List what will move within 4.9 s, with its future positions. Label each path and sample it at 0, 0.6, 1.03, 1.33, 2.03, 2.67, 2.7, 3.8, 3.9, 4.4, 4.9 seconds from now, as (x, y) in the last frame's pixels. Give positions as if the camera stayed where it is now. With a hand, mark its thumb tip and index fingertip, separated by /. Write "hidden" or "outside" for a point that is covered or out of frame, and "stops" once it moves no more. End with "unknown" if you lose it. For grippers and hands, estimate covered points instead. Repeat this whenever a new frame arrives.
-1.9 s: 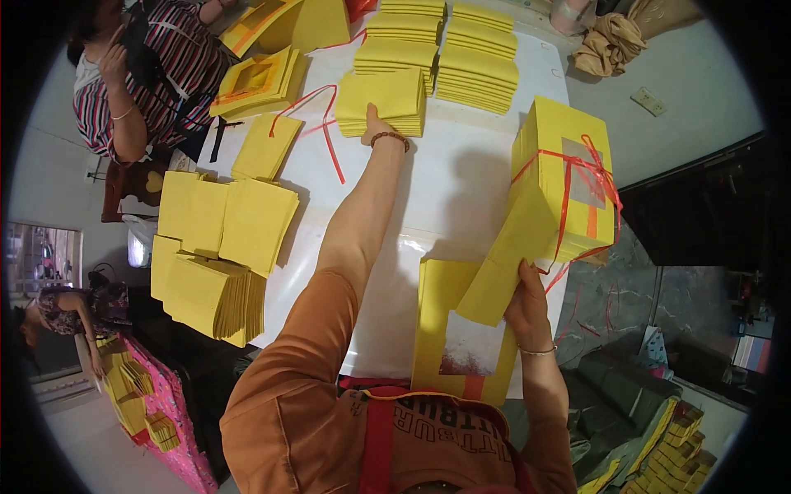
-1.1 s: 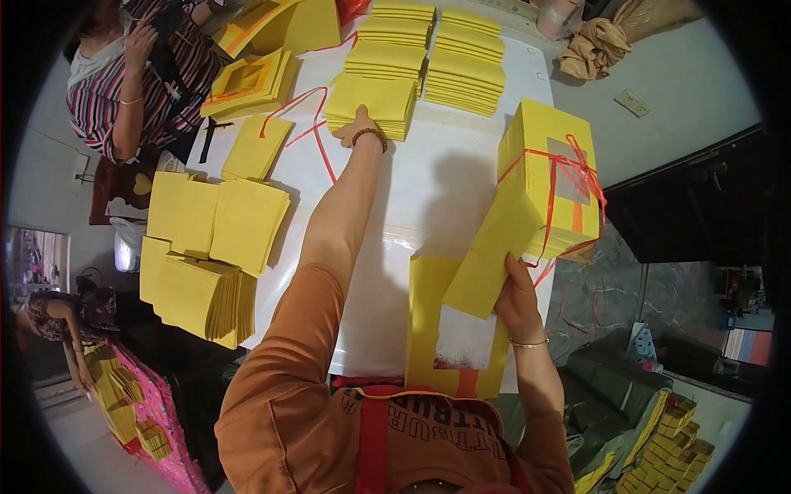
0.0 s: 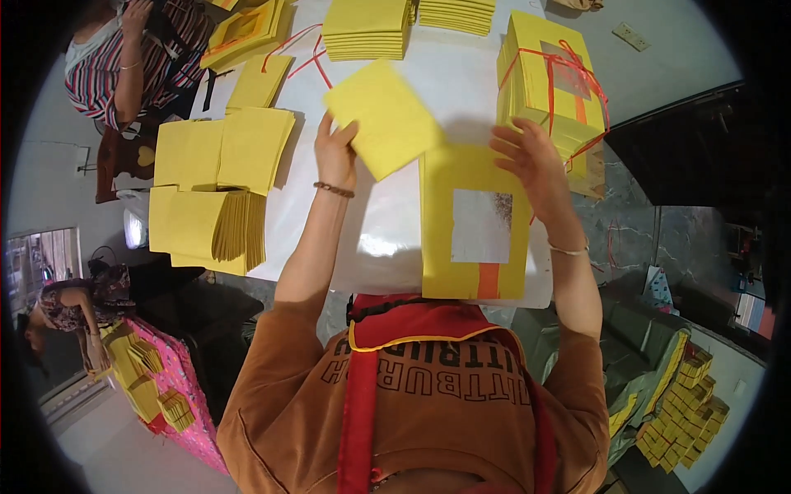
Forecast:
yellow joss paper packet: (383, 119) (362, 160) (360, 167) stops
left hand: (358, 125)/(342, 107) (353, 177)/(333, 178) (385, 204)/(373, 175) (394, 191)/(388, 161) (411, 208)/(417, 184) (402, 201)/(409, 182) (400, 207)/(407, 184) (444, 271)/(444, 266) (443, 268)/(442, 265) (441, 265)/(439, 264) (440, 260)/(438, 259)
right hand: (524, 133)/(509, 125) (544, 222)/(531, 199) (536, 223)/(518, 204) (525, 228)/(507, 216) (521, 231)/(503, 217) (528, 221)/(512, 202) (533, 222)/(518, 200) (518, 246)/(500, 249) (519, 245)/(500, 249) (528, 246)/(500, 249) (508, 256)/(499, 243)

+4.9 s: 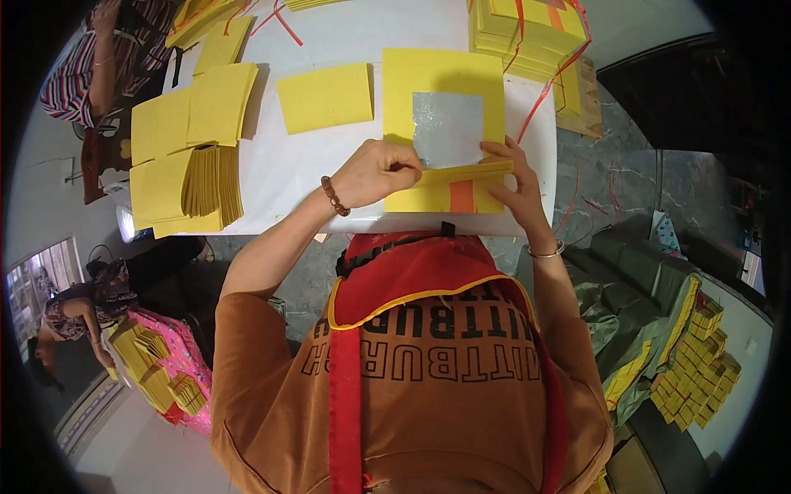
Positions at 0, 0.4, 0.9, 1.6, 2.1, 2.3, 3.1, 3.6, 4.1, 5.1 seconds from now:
yellow joss paper packet: (445, 125) (447, 125) (451, 146) (443, 142) (443, 143) (441, 146) (445, 144) (321, 87) (331, 101) (320, 88)
left hand: (416, 178)/(415, 179) (389, 163)/(418, 142) (400, 173)/(399, 162) (400, 148)/(388, 131) (453, 217)/(471, 159) (450, 222)/(465, 163) (444, 182)/(461, 143) (315, 112)/(324, 82) (330, 126)/(341, 94) (98, 283)/(95, 247)
right hand: (495, 174)/(484, 161) (488, 172)/(485, 153) (481, 190)/(476, 175) (486, 157)/(488, 136) (485, 155)/(488, 136) (485, 169)/(492, 143) (532, 158)/(520, 139) (499, 165)/(497, 147) (493, 164)/(489, 154) unknown

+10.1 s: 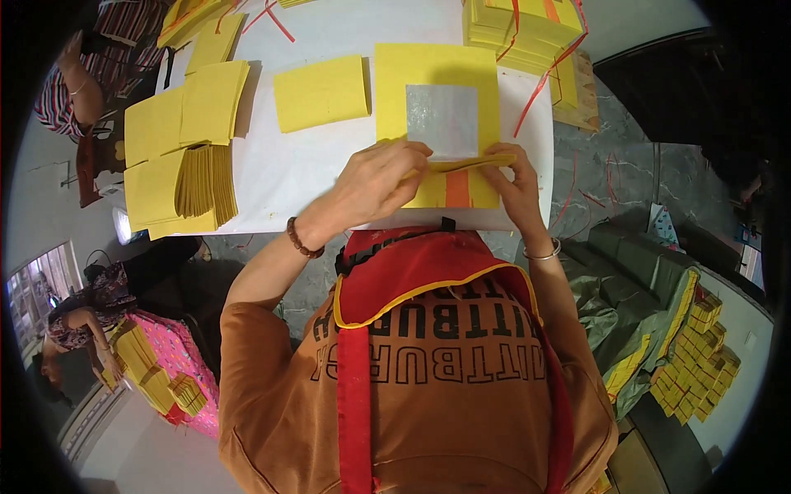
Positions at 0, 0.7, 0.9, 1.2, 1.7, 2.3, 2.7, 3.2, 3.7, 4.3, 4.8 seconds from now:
yellow joss paper packet: (439, 119) (438, 163) (439, 140) (436, 136) (437, 134) (436, 137) (435, 135) (319, 78) (327, 95) (322, 91) (322, 91)
left hand: (412, 180)/(421, 162) (385, 196)/(395, 182) (387, 155)/(382, 159) (388, 142)/(386, 154) (383, 136)/(368, 125) (455, 172)/(453, 124) (441, 185)/(456, 140) (317, 109)/(327, 70) (334, 122)/(343, 94) (356, 114)/(364, 99) (420, 191)/(418, 180)
right hand: (485, 171)/(488, 154) (476, 200)/(471, 186) (476, 174)/(475, 162) (478, 160)/(483, 133) (477, 163)/(479, 141) (473, 188)/(482, 155) (483, 189)/(485, 154) (497, 164)/(494, 140) (489, 164)/(483, 149) (484, 168)/(480, 152) (495, 157)/(479, 157)

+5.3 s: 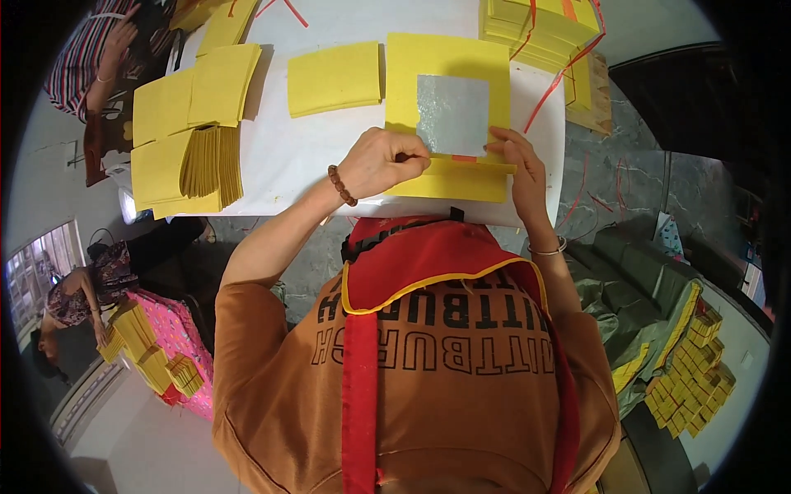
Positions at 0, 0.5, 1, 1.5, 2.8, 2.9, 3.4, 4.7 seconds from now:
yellow joss paper packet: (449, 111) (448, 110) (448, 111) (450, 110) (445, 123) (444, 123) (444, 121) (332, 79)
left hand: (423, 163)/(420, 164) (419, 161)/(418, 165) (418, 164)/(418, 168) (404, 168)/(421, 136) (408, 131)/(411, 82) (423, 140)/(429, 92) (453, 164)/(463, 126) (342, 112)/(350, 78)
right hand: (508, 145)/(489, 147) (518, 148)/(491, 148) (516, 163)/(492, 149) (494, 160)/(495, 139) (487, 139)/(494, 117) (486, 140)/(493, 119) (456, 176)/(465, 128) (533, 148)/(525, 129)

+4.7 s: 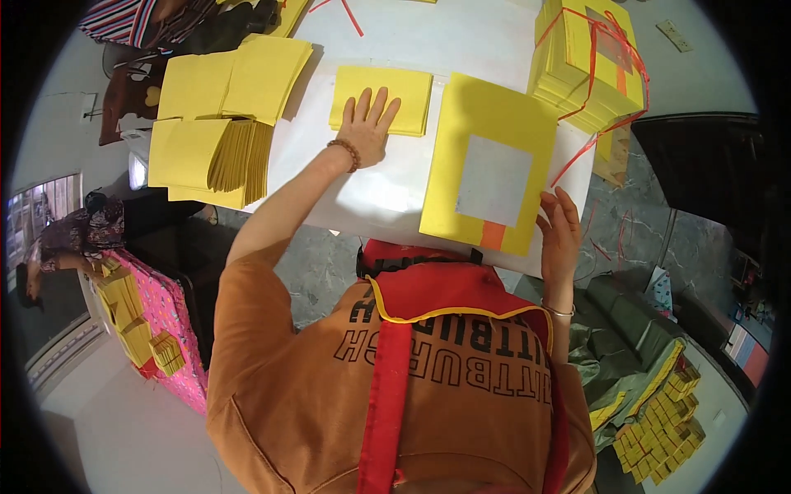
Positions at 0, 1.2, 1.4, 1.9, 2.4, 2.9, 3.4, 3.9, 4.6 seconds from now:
yellow joss paper packet: (488, 163) (493, 167) (492, 165) (494, 167) (491, 164) (491, 164) (494, 164) (485, 208) (486, 178)
left hand: (380, 132)/(395, 100) (460, 227)/(458, 220) (458, 217)/(454, 215) (458, 217)/(455, 215) (454, 214)/(452, 214) (452, 214)/(450, 215) (449, 229)/(474, 199) (430, 224)/(450, 211) (440, 186)/(431, 153)
right hand: (559, 208)/(555, 188) (534, 205)/(530, 192) (535, 204)/(529, 191) unknown

